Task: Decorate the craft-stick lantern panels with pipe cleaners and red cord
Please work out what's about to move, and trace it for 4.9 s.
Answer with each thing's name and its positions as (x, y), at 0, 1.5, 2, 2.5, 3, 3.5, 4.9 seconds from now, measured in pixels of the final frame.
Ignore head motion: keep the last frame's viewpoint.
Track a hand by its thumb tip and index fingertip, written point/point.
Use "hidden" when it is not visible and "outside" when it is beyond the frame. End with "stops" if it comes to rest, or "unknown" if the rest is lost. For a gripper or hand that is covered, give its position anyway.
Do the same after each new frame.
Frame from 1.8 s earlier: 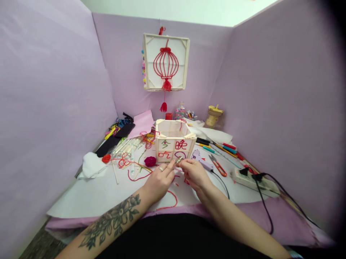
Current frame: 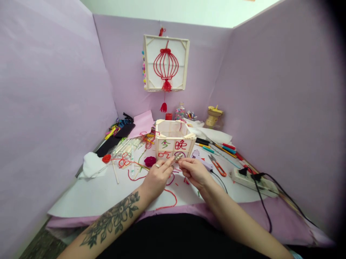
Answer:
long purple cord: (171, 180) (171, 180) (171, 180) (171, 180) (171, 180) (171, 180) (185, 166)
small glittery decoration: (177, 158) (176, 152) (173, 153) (176, 155) (176, 155) (206, 121) hidden
left hand: (170, 170)/(174, 169) (170, 164)/(171, 170) (166, 162)/(168, 167) (170, 165)/(170, 170) (167, 166)/(170, 173) (162, 158)/(164, 164) (179, 163)/(176, 160)
right hand: (179, 164)/(180, 166) (193, 162)/(193, 163) unknown

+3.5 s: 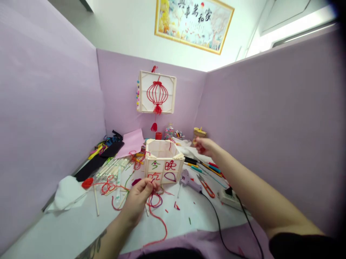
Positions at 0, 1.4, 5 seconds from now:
long purple cord: (155, 200) (175, 191) hidden
left hand: (153, 182)/(155, 188) (170, 186)/(167, 183) (149, 178)/(147, 178)
right hand: (196, 134)/(195, 138) (193, 176)/(192, 178) unknown

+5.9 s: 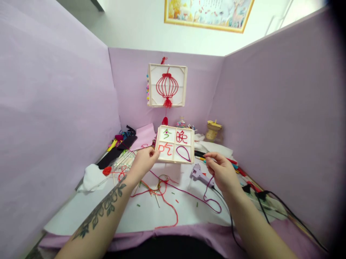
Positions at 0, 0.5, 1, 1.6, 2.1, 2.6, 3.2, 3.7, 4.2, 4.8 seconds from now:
lilac hot glue gun: (201, 176) (201, 176) (201, 176) (201, 176) (201, 176) (201, 176) (203, 167) (220, 159) (204, 161) (199, 158)
long purple cord: (207, 199) (202, 197) (203, 198) (194, 197) (191, 197) (197, 193) stops
left hand: (159, 151)/(155, 157) (161, 157)/(158, 144) (163, 164)/(161, 148) (170, 173)/(165, 154) (165, 168)/(165, 151) (162, 163)/(167, 149) (162, 164)/(168, 150) (161, 164)/(169, 152) (162, 165)/(166, 160) (163, 165)/(165, 165)
right hand: (204, 157)/(204, 157) (193, 158)/(194, 159) (202, 161)/(200, 162) (196, 164)/(197, 166) (191, 164)/(192, 165) (210, 170)/(208, 171) (205, 174)/(207, 167) (220, 166)/(214, 167) (197, 164)/(196, 166) (192, 162)/(194, 167)

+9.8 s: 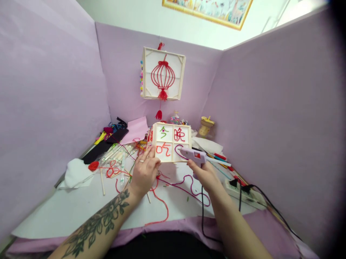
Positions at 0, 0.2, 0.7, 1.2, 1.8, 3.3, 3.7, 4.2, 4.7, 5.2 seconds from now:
lilac hot glue gun: (195, 157) (193, 156) (192, 156) (192, 156) (194, 158) (204, 164) (203, 162) (201, 159) (199, 155) (197, 153)
right hand: (188, 160)/(187, 161) (187, 159)/(186, 161) (186, 159)/(185, 159) (186, 160)/(185, 161) (188, 162)/(188, 165) (197, 167)/(197, 168) (196, 166)/(197, 168) (194, 162)/(196, 167) (193, 158)/(194, 161) (190, 156)/(192, 159)

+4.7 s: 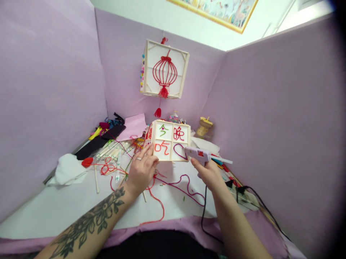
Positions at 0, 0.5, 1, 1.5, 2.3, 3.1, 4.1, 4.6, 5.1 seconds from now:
lilac hot glue gun: (198, 155) (197, 153) (197, 154) (213, 158) (201, 184) stops
long purple cord: (188, 188) (188, 188) (188, 188) (188, 188) (171, 185) (183, 189) (180, 188) stops
right hand: (191, 158)/(192, 161) (189, 156)/(190, 159) (190, 157)/(191, 162) (205, 163)/(204, 163) (176, 183)/(174, 186) (193, 157)/(191, 153) (188, 152)/(186, 158) (185, 153)/(186, 157) (184, 153)/(185, 156)

